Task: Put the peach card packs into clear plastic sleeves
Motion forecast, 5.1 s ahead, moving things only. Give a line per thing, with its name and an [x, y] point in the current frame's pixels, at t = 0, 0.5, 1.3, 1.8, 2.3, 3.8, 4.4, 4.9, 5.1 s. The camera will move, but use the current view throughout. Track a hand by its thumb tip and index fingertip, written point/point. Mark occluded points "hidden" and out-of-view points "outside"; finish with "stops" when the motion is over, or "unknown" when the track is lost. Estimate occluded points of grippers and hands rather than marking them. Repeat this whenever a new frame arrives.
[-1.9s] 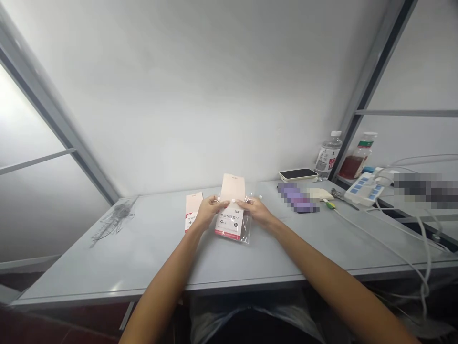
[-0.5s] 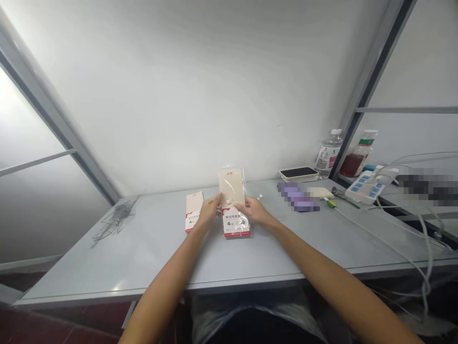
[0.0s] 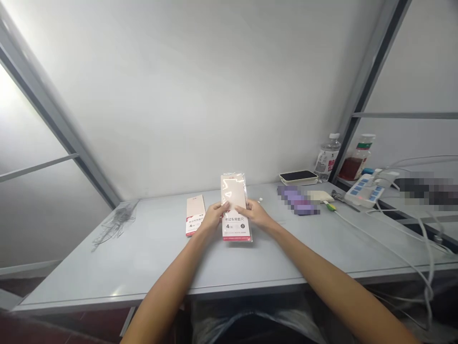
peach card pack: [235, 207] [235, 208] [233, 210] [241, 225] stops
peach card pack: [195, 214] [195, 214] [195, 214] [195, 214] [196, 216] [230, 215] [227, 207] [222, 202] [222, 203]
clear plastic sleeve: hidden hidden hidden [265, 207] [265, 207] [247, 193] [250, 189] [241, 196] [241, 197]
left hand: [231, 202]/[231, 210] [230, 204]/[232, 211] [231, 205]/[229, 214] [222, 205]/[215, 212] [203, 217]/[189, 216] [229, 206]/[227, 198] [225, 201]/[224, 195] [218, 198]/[216, 193] [217, 198]/[216, 193]
right hand: [234, 209]/[232, 206] [236, 210]/[233, 206] [234, 212]/[231, 208] [243, 205]/[244, 208] [264, 205]/[278, 204] [251, 198]/[254, 200] [255, 193]/[253, 187] [244, 200]/[242, 195] [243, 200]/[237, 194]

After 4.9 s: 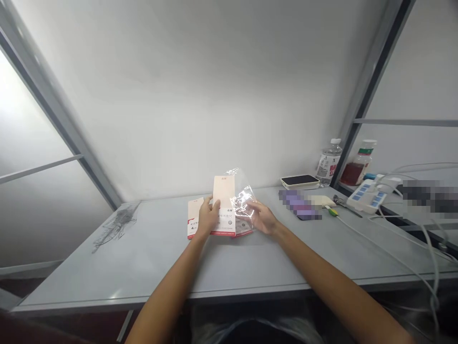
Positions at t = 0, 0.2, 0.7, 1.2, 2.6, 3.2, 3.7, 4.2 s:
peach card pack: [224, 205] [224, 206] [221, 203] [222, 205] [236, 208] [240, 212] [241, 210] [239, 213]
clear plastic sleeve: [243, 200] [242, 200] [241, 201] [240, 203] [239, 207] [240, 210] stops
left hand: [219, 200]/[218, 196] [219, 201]/[217, 196] [215, 200]/[214, 194] [216, 199]/[214, 194] [231, 208]/[230, 208] [232, 209]/[227, 212] [221, 197]/[228, 203] [233, 207]/[231, 217]
right hand: [246, 203]/[243, 198] [245, 203]/[238, 198] [241, 205]/[233, 202] [237, 211]/[234, 209] [237, 211]/[234, 211] [238, 208]/[235, 213] [239, 205]/[235, 210] [236, 210]/[234, 217]

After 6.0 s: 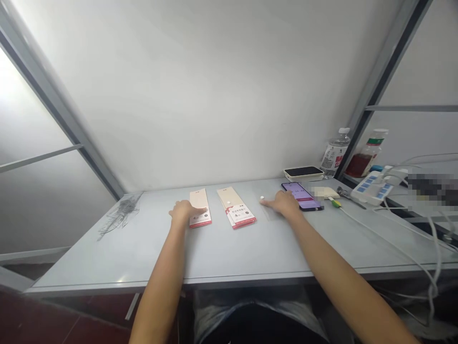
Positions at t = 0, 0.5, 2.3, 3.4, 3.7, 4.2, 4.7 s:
peach card pack: [200, 207] [199, 207] [232, 194] [228, 189] [228, 190] [228, 190] [233, 192]
clear plastic sleeve: [270, 204] hidden hidden [251, 190] [248, 193] [246, 191] [243, 192]
left hand: [206, 210]/[190, 209] [205, 204]/[191, 208] [228, 198]/[225, 186] [223, 191]/[219, 182] [223, 191]/[218, 182] [224, 190]/[220, 184] [230, 193]/[227, 187]

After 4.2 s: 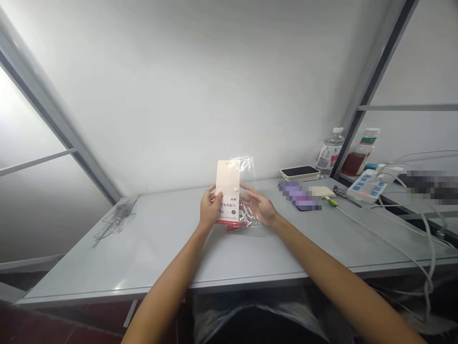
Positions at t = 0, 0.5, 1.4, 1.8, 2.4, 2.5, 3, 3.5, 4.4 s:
peach card pack: [228, 192] [233, 194] [239, 199] [241, 202] [239, 203] [239, 203] [238, 205] [233, 202] [232, 208]
clear plastic sleeve: [245, 192] [242, 194] [241, 199] [241, 201] [239, 202] [239, 202] [238, 204] [233, 201] [232, 208]
left hand: [223, 192]/[218, 185] [229, 195]/[226, 188] [230, 199]/[232, 200] [233, 203]/[227, 207] [231, 198]/[231, 207] [233, 199]/[233, 209] [234, 200]/[233, 208] [228, 196]/[227, 206] [223, 205]/[218, 215]
right hand: [247, 191]/[239, 184] [244, 192]/[238, 190] [242, 194]/[238, 197] [238, 201]/[234, 204] [238, 201]/[236, 205] [238, 202]/[236, 206] [236, 204]/[234, 208] [236, 203]/[235, 204] [240, 207]/[245, 216]

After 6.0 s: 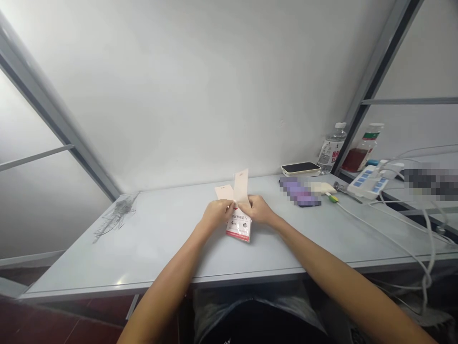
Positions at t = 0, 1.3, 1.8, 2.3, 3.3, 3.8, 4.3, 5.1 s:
peach card pack: [224, 193] [224, 193] [224, 193] [224, 193] [224, 193] [241, 197] [239, 201] [231, 205]
peach card pack: [240, 205] [240, 198] [241, 198] [230, 196] [192, 206] stops
clear plastic sleeve: [224, 193] [224, 193] [224, 193] [224, 193] [224, 193] [241, 197] [238, 201] [231, 204]
clear plastic sleeve: [240, 205] [240, 196] [240, 196] [239, 197] [263, 200] stops
left hand: [233, 205]/[232, 214] [223, 194]/[222, 188] [231, 196]/[231, 200] [221, 189]/[221, 196] [225, 206]/[222, 208] [231, 200]/[232, 203] [231, 203]/[234, 210] [227, 197]/[227, 209]
right hand: [240, 206]/[242, 210] [239, 194]/[235, 199] [238, 193]/[236, 200] [241, 192]/[244, 198] [261, 185]/[260, 187] [238, 197]/[238, 201] [241, 204]/[241, 210] [234, 205]/[240, 216]

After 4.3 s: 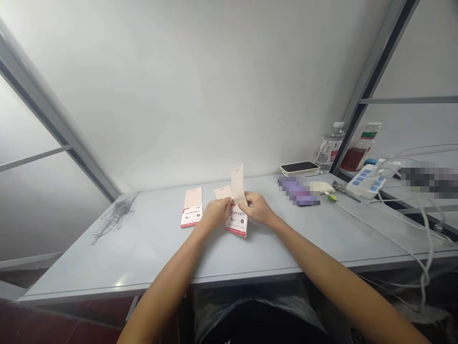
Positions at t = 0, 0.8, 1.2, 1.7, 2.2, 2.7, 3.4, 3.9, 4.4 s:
peach card pack: hidden hidden hidden [231, 205] [231, 205] [231, 205] [240, 198] [241, 200] [238, 203]
peach card pack: [238, 201] [230, 205] [239, 193] [227, 190] [191, 208] stops
clear plastic sleeve: hidden hidden hidden hidden [231, 205] [231, 205] [240, 198] [241, 200] [238, 202]
clear plastic sleeve: [238, 201] [230, 204] [237, 192] [248, 191] [264, 200] [266, 197] stops
left hand: [231, 203]/[233, 210] [226, 197]/[227, 209] [225, 194]/[221, 189] [216, 188]/[218, 195] [182, 207]/[179, 207] [228, 207]/[223, 209] [232, 199]/[229, 201] [233, 202]/[234, 204] [230, 203]/[232, 209]
right hand: [240, 204]/[241, 210] [234, 205]/[239, 216] [240, 192]/[238, 198] [246, 187]/[247, 190] [265, 195]/[269, 192] [265, 189]/[266, 187] [237, 198]/[239, 203] [239, 200]/[242, 206] [238, 202]/[242, 210]

